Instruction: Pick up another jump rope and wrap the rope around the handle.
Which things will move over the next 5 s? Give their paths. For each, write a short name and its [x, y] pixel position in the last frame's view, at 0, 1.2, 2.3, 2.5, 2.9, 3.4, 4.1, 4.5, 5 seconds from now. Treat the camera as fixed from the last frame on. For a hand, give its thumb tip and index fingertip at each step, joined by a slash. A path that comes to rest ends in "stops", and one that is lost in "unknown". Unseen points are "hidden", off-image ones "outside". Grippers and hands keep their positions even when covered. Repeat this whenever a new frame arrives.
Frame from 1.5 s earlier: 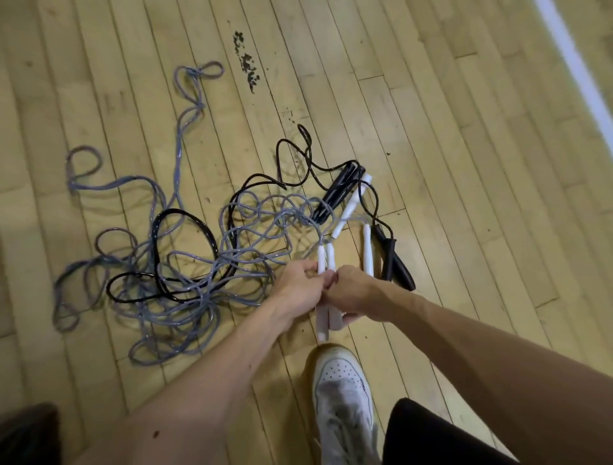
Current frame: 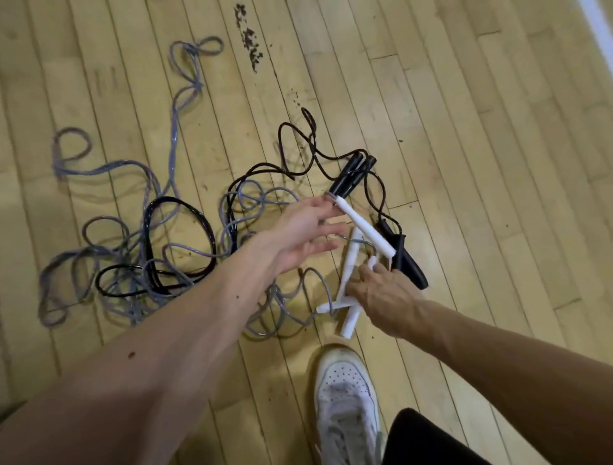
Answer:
gray jump rope with white handles: [362, 247] [369, 136] hidden hidden hidden hidden hidden hidden hidden
right hand: [365, 299]/[347, 283] [395, 17]/[390, 105] unknown

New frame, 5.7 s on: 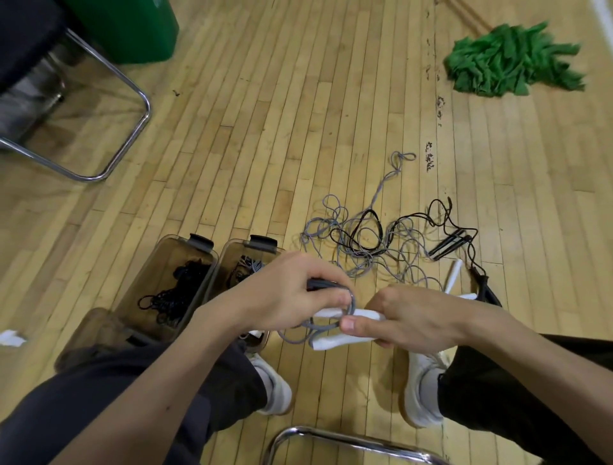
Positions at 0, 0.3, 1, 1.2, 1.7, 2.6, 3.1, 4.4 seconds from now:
gray jump rope with white handles: [343, 324] [336, 315] [334, 297] [331, 296] [398, 205] [319, 322] [347, 297] [385, 257]
left hand: [346, 293]/[350, 303] [349, 287]/[351, 298] [346, 273]/[344, 293] [342, 261]/[348, 295] [349, 269]/[346, 303] [337, 275]/[325, 282] [358, 289]/[363, 270] [353, 283]/[333, 301]
right hand: [337, 320]/[384, 341] [338, 309]/[377, 331] [326, 291]/[347, 322] [324, 303]/[353, 329] [395, 190]/[391, 239] [318, 326]/[343, 348] [357, 298]/[363, 344] [373, 277]/[386, 283]

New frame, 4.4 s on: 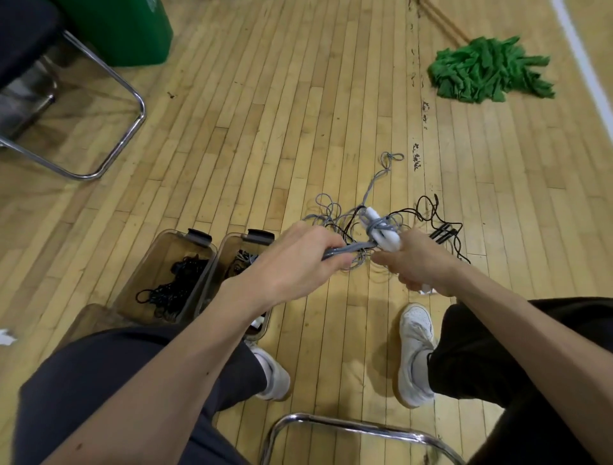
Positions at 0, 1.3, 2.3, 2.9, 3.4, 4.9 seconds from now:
gray jump rope with white handles: [381, 233] [325, 304] [370, 247] [378, 339] [372, 354] [360, 324]
left hand: [354, 253]/[337, 270] [328, 286]/[326, 306] [356, 292]/[322, 306] [375, 334]/[354, 321] [399, 332]/[384, 339] [366, 300]/[365, 327]
right hand: [370, 255]/[382, 261] [319, 354]/[343, 363] [356, 278]/[371, 280] [366, 364]/[385, 368] [370, 385]/[386, 383] [372, 368]/[401, 383]

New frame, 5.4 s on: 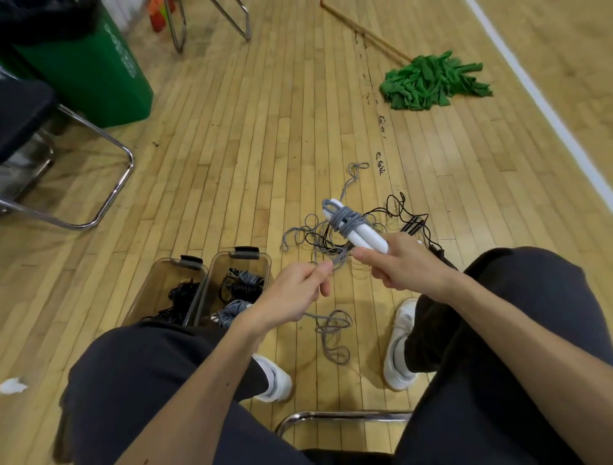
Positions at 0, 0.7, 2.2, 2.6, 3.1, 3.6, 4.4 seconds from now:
gray jump rope with white handles: [352, 226] [345, 285] [332, 274] [341, 239] [354, 234] [362, 254] [323, 327]
left hand: [330, 257]/[327, 296] [332, 284]/[320, 286] [348, 277]/[357, 273] [329, 244]/[336, 251] [350, 278]/[348, 283] [332, 262]/[310, 283] [337, 267]/[324, 259]
right hand: [350, 251]/[368, 265] [347, 297]/[366, 309] [342, 302]/[362, 315] [342, 277]/[359, 281] [353, 259]/[366, 264] [366, 272]/[382, 277] [333, 350]/[361, 348]

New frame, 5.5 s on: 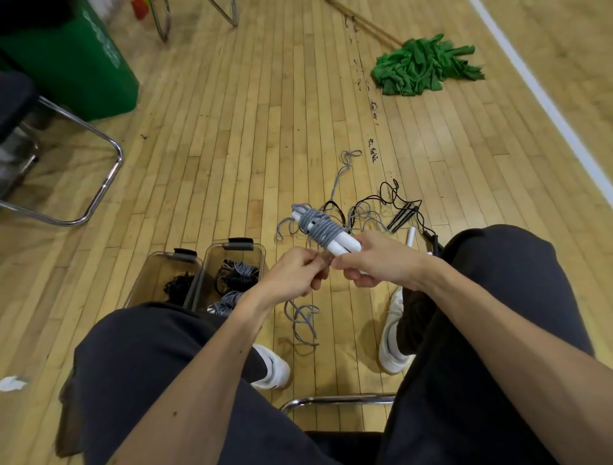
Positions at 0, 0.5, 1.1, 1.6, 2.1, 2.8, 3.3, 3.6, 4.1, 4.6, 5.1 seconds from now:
gray jump rope with white handles: [325, 230] [334, 235] [333, 260] [317, 311] [313, 311] [313, 256] [330, 231] [337, 247] [333, 280] [310, 326] [313, 290]
left hand: [329, 251]/[324, 277] [321, 259]/[318, 265] [325, 256]/[313, 257] [342, 285]/[327, 277] [341, 275]/[324, 283] [328, 253]/[331, 266] [331, 249]/[336, 272] [345, 279]/[340, 292] [333, 264]/[321, 275] [337, 281]/[331, 279] [331, 260]/[334, 261]
right hand: [333, 266]/[339, 268] [340, 260]/[349, 260] [338, 281]/[347, 278] [341, 329]/[350, 325] [335, 333]/[344, 328] [326, 291]/[339, 289] [338, 257]/[349, 258] [350, 270]/[367, 269] [338, 299]/[359, 304] [332, 346]/[338, 336] [333, 320]/[349, 310]

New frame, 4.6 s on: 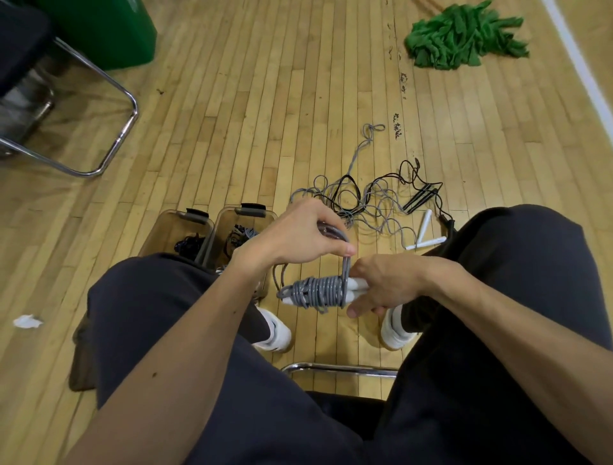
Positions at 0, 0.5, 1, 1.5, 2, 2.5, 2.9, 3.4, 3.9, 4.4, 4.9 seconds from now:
gray jump rope with white handles: [324, 291] [330, 256] [342, 215] [361, 214] [358, 223] [340, 262] [326, 293] [345, 311] [344, 217] [364, 192] [354, 217]
left hand: [356, 250]/[350, 247] [352, 229]/[354, 229] [340, 228]/[349, 238] [351, 246]/[353, 260] [346, 237]/[331, 250] [355, 230]/[337, 235] [367, 246]/[351, 243] [372, 270]/[327, 250] [329, 227]/[327, 236] [350, 230]/[336, 245] [334, 242]/[321, 251]
right hand: [344, 314]/[350, 304] [348, 287]/[367, 279] [352, 250]/[363, 251] [369, 241]/[380, 243] [366, 248]/[378, 251] [352, 285]/[368, 288] [351, 314]/[364, 311] [377, 323]/[381, 313] [357, 265]/[368, 265] [363, 228]/[369, 225] [363, 242]/[371, 246]

